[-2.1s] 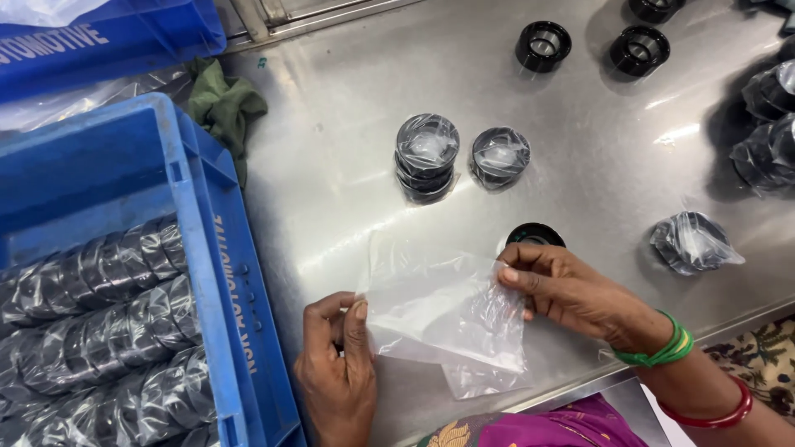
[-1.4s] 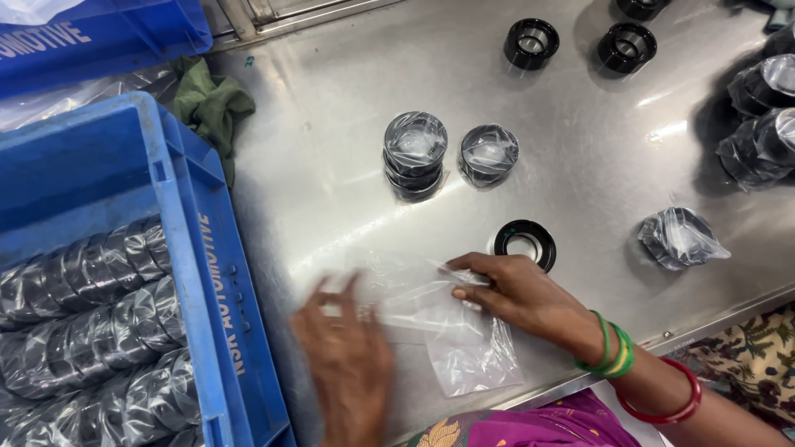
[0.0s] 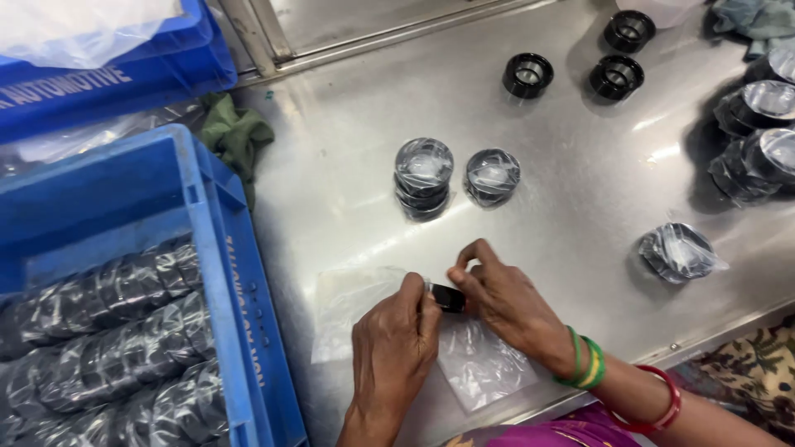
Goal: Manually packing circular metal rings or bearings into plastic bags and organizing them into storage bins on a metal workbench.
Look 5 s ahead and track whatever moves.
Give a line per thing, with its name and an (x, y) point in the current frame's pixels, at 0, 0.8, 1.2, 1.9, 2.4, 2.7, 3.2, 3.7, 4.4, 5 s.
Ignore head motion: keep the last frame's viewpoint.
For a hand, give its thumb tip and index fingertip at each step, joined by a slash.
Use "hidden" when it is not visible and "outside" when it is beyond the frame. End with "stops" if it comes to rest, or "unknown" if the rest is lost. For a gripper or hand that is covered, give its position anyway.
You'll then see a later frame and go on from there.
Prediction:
small clear plastic bag: (360, 310) (487, 290) (484, 276) (518, 154) (503, 155) stops
black metal ring: (445, 297) (478, 300) (476, 270) (518, 154) (503, 157) stops
small clear plastic bag: (484, 366) (484, 366) (484, 366) (523, 353) (487, 283) (469, 308) (452, 300) (405, 311) (400, 307) (399, 298)
black metal ring: (528, 75) (528, 75) (528, 75) (528, 75) (528, 75) (528, 75) (528, 75) (528, 75) (551, 215) (405, 320)
left hand: (433, 295)/(426, 295) (482, 324)/(459, 289) (483, 279)/(459, 271) (518, 349)/(493, 300) (476, 276)/(453, 286) (438, 282)/(428, 268) (386, 294)/(396, 301) (485, 340)/(474, 315) (469, 302)/(458, 299) (465, 298)/(456, 302)
right hand: (447, 269)/(460, 269) (468, 306)/(466, 289) (511, 301)/(481, 278) (502, 134)/(514, 133) (534, 318)/(486, 272) (508, 310)/(503, 311) (497, 271)/(501, 292) (504, 144)/(510, 129) (533, 240)/(546, 188) (462, 273)/(479, 253)

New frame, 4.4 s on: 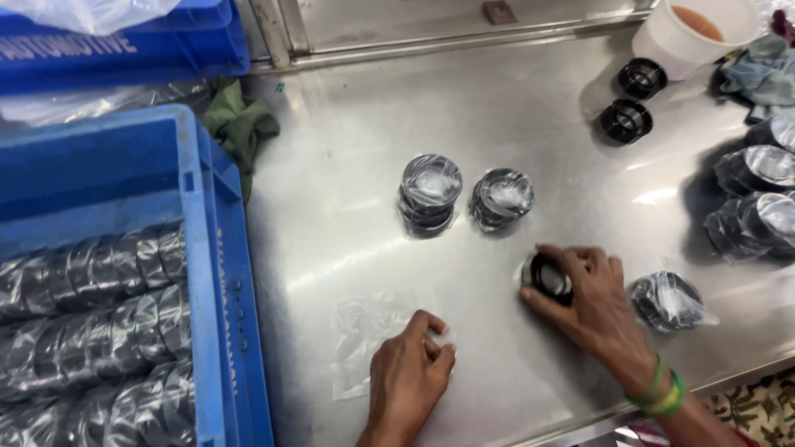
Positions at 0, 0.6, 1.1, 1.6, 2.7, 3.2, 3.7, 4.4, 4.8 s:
small clear plastic bag: (379, 341) (382, 336) (471, 346) (504, 318) (526, 189) (526, 189) (526, 189) hidden hidden
black metal ring: (550, 276) (395, 360) (453, 351) (512, 315) (526, 190) (526, 190) (526, 190) hidden hidden
stack of bagged black rings: (430, 194) (430, 194) (430, 194) (430, 194) (441, 174) (423, 270) (411, 329) (444, 302) (441, 314)
short stack of bagged black rings: (499, 206) (499, 206) (499, 206) (499, 206) (499, 206) (499, 206) (499, 206) (485, 271) (477, 309)
bagged black ring: (667, 300) (667, 300) (667, 300) (667, 300) (659, 308) (478, 261) (433, 336) (459, 287) (456, 312)
left hand: (450, 347)/(440, 341) (451, 347)/(441, 349) (447, 375)/(433, 322) (497, 347)/(472, 315) (474, 226)/(465, 151) (451, 292)/(422, 249) (443, 367)/(421, 275) (463, 349)/(432, 258) (462, 357)/(448, 274)
right hand: (523, 291)/(543, 242) (449, 316)/(468, 297) (473, 357)/(469, 346) (477, 359)/(487, 309) (622, 314)/(656, 281) (459, 271)/(463, 249) (422, 300)/(421, 263) (478, 318)/(450, 246) (473, 354)/(464, 271)

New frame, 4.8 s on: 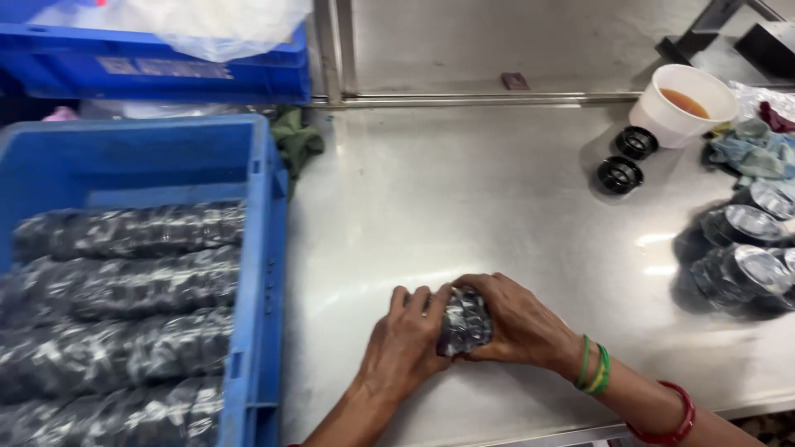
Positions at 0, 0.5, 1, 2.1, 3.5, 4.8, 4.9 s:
stack of bagged black rings: (435, 323) (225, 246) (196, 196) (166, 195) stops
short stack of bagged black rings: (467, 320) (260, 239) (225, 192) (238, 190) stops
bagged black ring: (448, 322) (242, 244) (211, 194) stops
large plastic sack of bags: (205, 25) (205, 25) (205, 25) (205, 25) (205, 25) outside outside
left hand: (450, 367)/(444, 290) (212, 277)/(211, 187) (221, 217)/(209, 162) (103, 204)/(88, 197) outside (23, 180)/outside (20, 179)/outside
right hand: (461, 363)/(459, 287) (267, 290)/(240, 189) (225, 226)/(203, 157) (256, 48)/outside outside/(47, 26) outside outside

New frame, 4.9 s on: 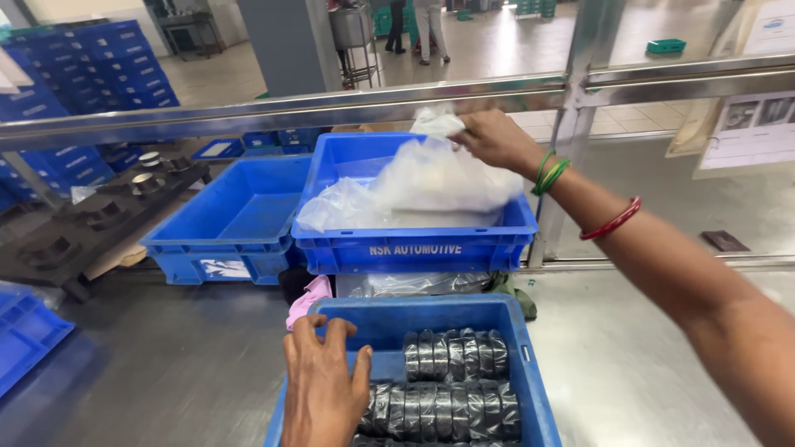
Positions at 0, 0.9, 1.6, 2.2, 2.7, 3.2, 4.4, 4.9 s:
large plastic sack of bags: (443, 174) (469, 196) (469, 208) (473, 211) (467, 208) (460, 207) (463, 203) (466, 200)
left hand: (367, 352)/(351, 324) (369, 358)/(353, 327) (367, 379)/(353, 347) (371, 381)/(356, 349) (374, 379)/(359, 347) (375, 376)/(361, 344) (376, 383)/(365, 348) (374, 383)/(364, 348)
right hand: (451, 140)/(461, 148) (495, 190)/(488, 159) (466, 224)/(460, 204) (478, 214)/(469, 188) (449, 236)/(441, 222) (457, 234)/(429, 211) (449, 212)/(455, 217) (483, 210)/(473, 192)

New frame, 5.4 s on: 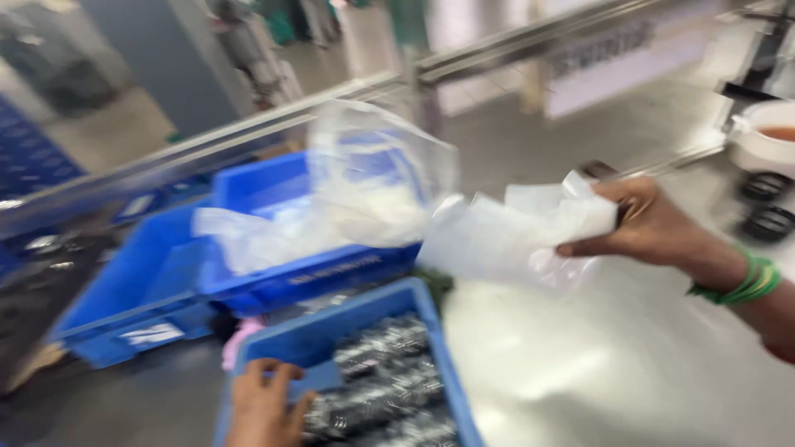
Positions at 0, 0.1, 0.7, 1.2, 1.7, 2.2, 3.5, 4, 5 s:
bunch of small clear plastic bags: (515, 236) (554, 296) outside outside outside outside outside outside outside
left hand: (311, 399)/(301, 373) (311, 402)/(296, 385) outside/(536, 432) outside outside outside outside outside outside
right hand: (567, 253)/(557, 224) (615, 305)/(605, 276) outside/(653, 426) outside outside/(667, 400) outside/(654, 420) outside outside (738, 444)/(747, 443)

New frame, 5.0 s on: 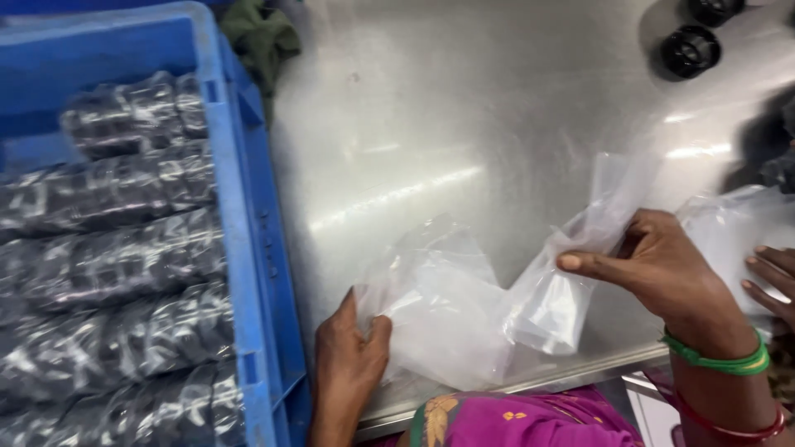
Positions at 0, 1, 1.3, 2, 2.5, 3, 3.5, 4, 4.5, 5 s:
bunch of small clear plastic bags: (441, 310) (446, 330) (442, 338) (440, 316) (431, 311) (440, 329) (419, 261) (483, 315) (472, 350) (479, 368)
left hand: (378, 318)/(362, 284) (408, 291)/(391, 276) (361, 249)/(387, 247) (360, 233)/(402, 272) (373, 238)/(389, 285) (382, 244)/(406, 283) (411, 311)/(416, 289) (476, 338)/(445, 287) (420, 307)/(398, 267) (418, 360)/(379, 324)
right hand: (551, 272)/(562, 268) (389, 272)/(430, 269) (355, 254)/(393, 266) (348, 187)/(378, 216) (350, 186)/(370, 200) (376, 187)/(414, 228) (550, 161)/(482, 150) (499, 244)/(499, 226) (432, 289)/(435, 237) (426, 353)/(442, 310)

